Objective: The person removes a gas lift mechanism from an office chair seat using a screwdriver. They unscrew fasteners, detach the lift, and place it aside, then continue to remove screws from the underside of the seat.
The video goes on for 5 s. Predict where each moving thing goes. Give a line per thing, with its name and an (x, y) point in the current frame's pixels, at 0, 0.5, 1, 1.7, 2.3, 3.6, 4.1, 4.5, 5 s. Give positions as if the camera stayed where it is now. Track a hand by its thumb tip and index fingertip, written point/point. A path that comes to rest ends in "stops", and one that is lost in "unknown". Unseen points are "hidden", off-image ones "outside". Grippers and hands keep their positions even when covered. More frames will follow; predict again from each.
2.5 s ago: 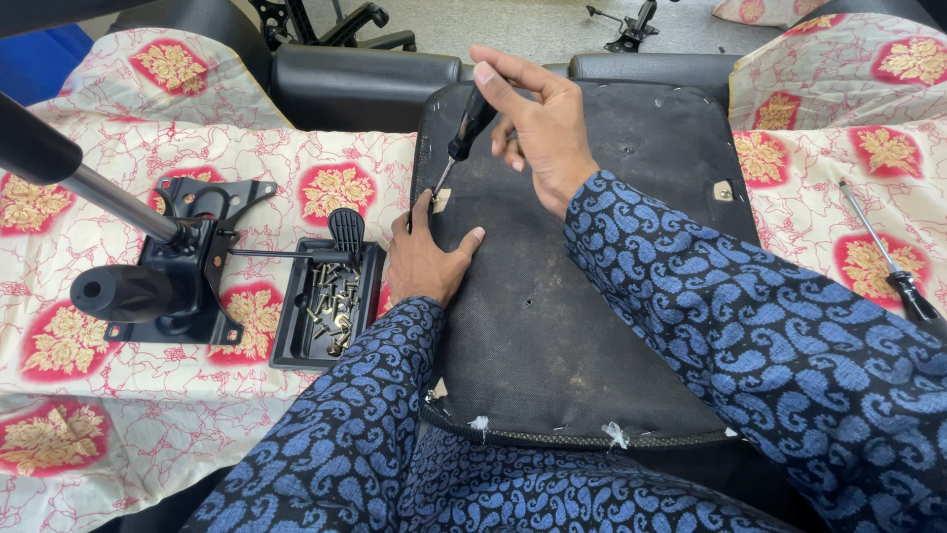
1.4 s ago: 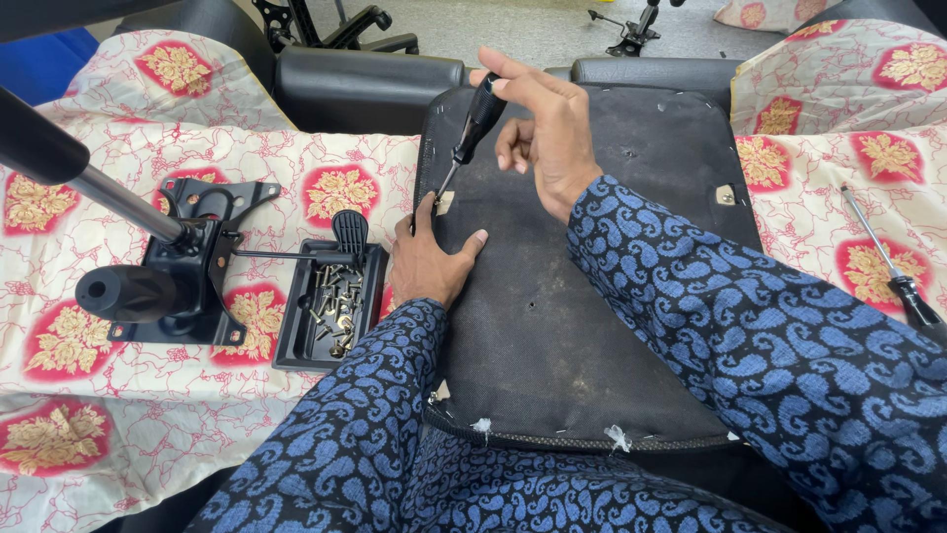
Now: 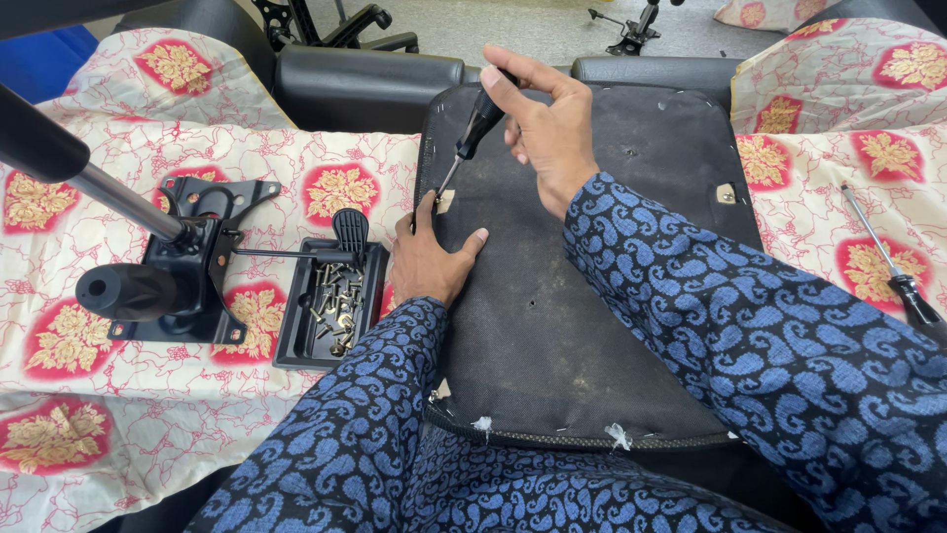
right hand: (487, 81)/(487, 51) (504, 76)/(494, 53) (517, 72)/(500, 46) (494, 77)/(489, 54) (489, 80)/(487, 58) (489, 82)/(477, 50) (498, 88)/(489, 58) (482, 91)/(480, 65) (481, 87)/(483, 51)

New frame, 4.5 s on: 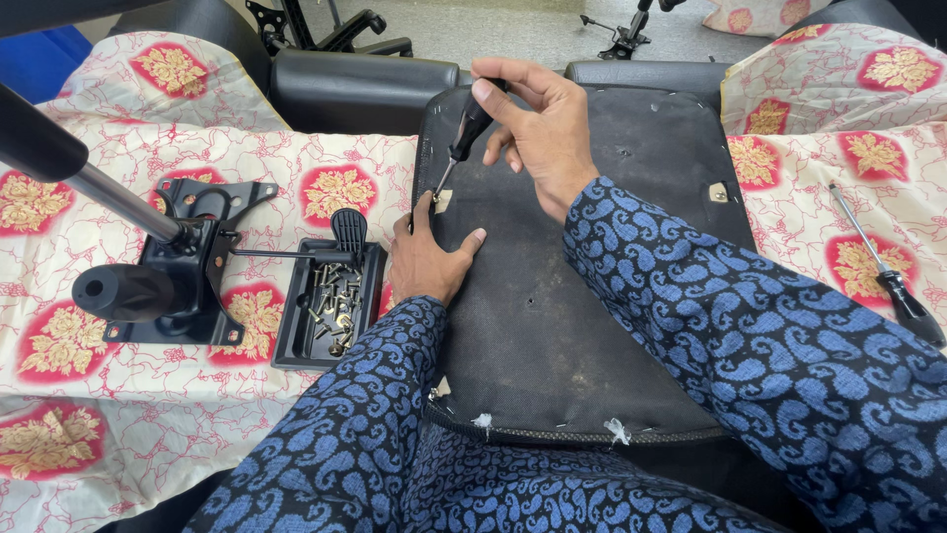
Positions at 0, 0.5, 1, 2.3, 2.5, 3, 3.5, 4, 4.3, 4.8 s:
right hand: (479, 90)/(478, 65) (479, 87)/(480, 51) (480, 85)/(486, 50) (512, 84)/(503, 47) (503, 82)/(498, 55) (510, 84)/(497, 58) (513, 82)/(501, 55) (516, 91)/(512, 56) (501, 93)/(504, 51) (464, 88)/(459, 51)

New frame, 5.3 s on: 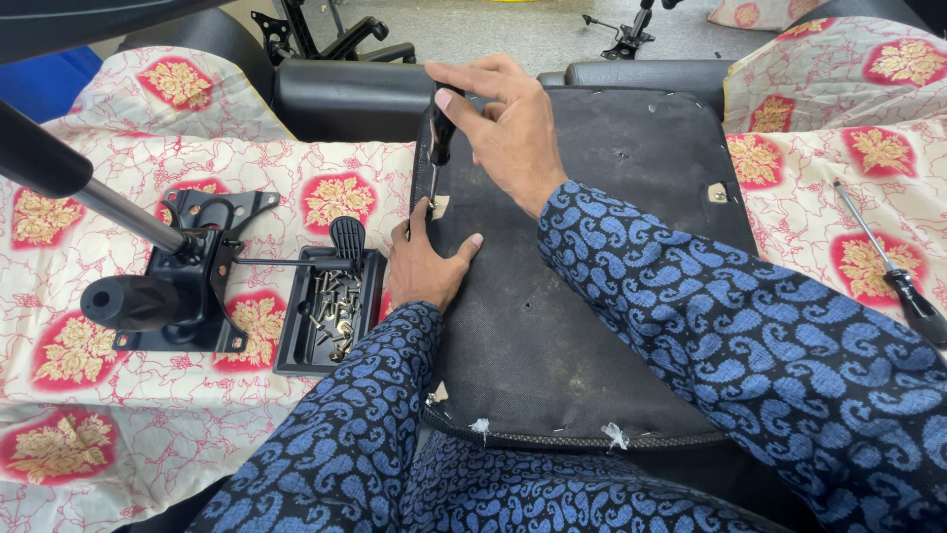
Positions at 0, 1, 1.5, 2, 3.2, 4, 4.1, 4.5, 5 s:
short black-handled screwdriver: (441, 145) (445, 147) (447, 144) (451, 146) (457, 150) (689, 178) (743, 200) (789, 248) (787, 251)
right hand: (444, 100)/(433, 68) (450, 102)/(440, 73) (462, 100)/(445, 68) (472, 101)/(452, 70) (467, 108)/(460, 82) (754, 193)/(748, 191) (778, 238)/(788, 244) (793, 291)/(809, 308) (579, 229)/(577, 217)

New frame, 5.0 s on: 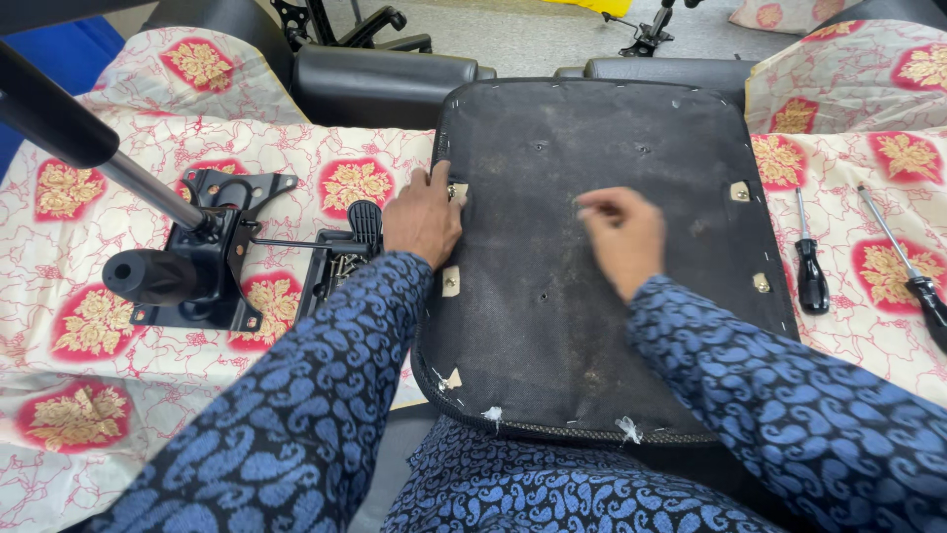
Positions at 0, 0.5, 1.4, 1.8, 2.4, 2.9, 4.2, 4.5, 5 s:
left hand: (459, 202)/(441, 171) (462, 178)/(436, 191) (457, 185)/(441, 195) (455, 176)/(430, 190) (456, 180)/(435, 187) (461, 180)/(436, 192) (356, 253)/(342, 268) (470, 232)/(451, 226) (489, 247)/(468, 226)
right hand: (594, 217)/(592, 204) (494, 244)/(492, 221) (507, 238)/(502, 219) (510, 239)/(505, 219) (512, 237)/(506, 218) (513, 236)/(507, 218) (561, 227)/(559, 211) (757, 225)/(786, 209) (800, 266)/(831, 267)

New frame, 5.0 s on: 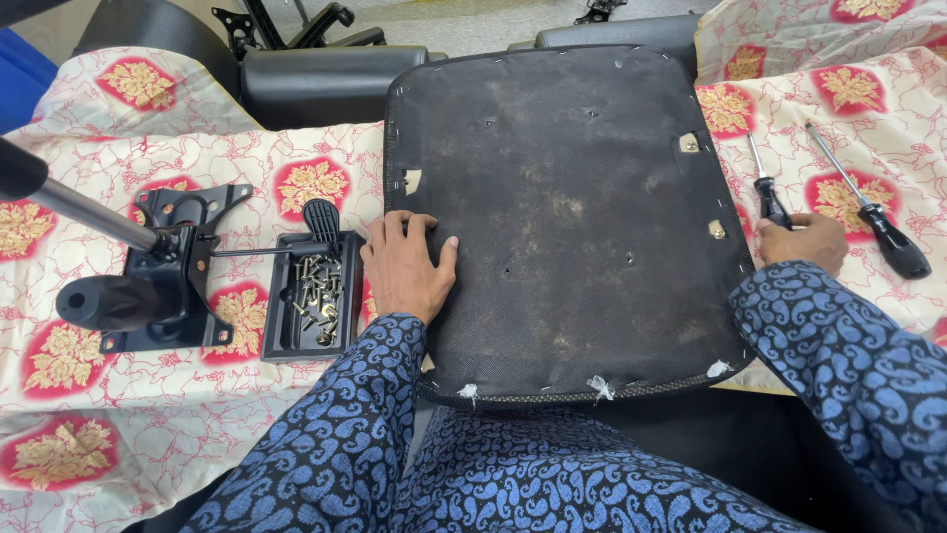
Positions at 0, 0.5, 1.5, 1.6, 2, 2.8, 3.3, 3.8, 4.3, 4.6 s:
short black-handled screwdriver: (767, 192) (619, 137) (397, 250) (395, 249) (365, 236) (369, 231) (373, 226) (373, 225) (379, 224) (382, 223)
left hand: (452, 242)/(429, 225) (423, 273)/(387, 249) (410, 283)/(399, 259) stops
right hand: (766, 224)/(797, 221) (661, 144)/(681, 127) (427, 215)/(424, 171) (423, 218)/(424, 168) (376, 208)/(364, 166) (396, 187)/(373, 160) (393, 174)/(375, 143) (380, 182)/(365, 146) (388, 178)/(376, 144) (399, 169)/(383, 140)

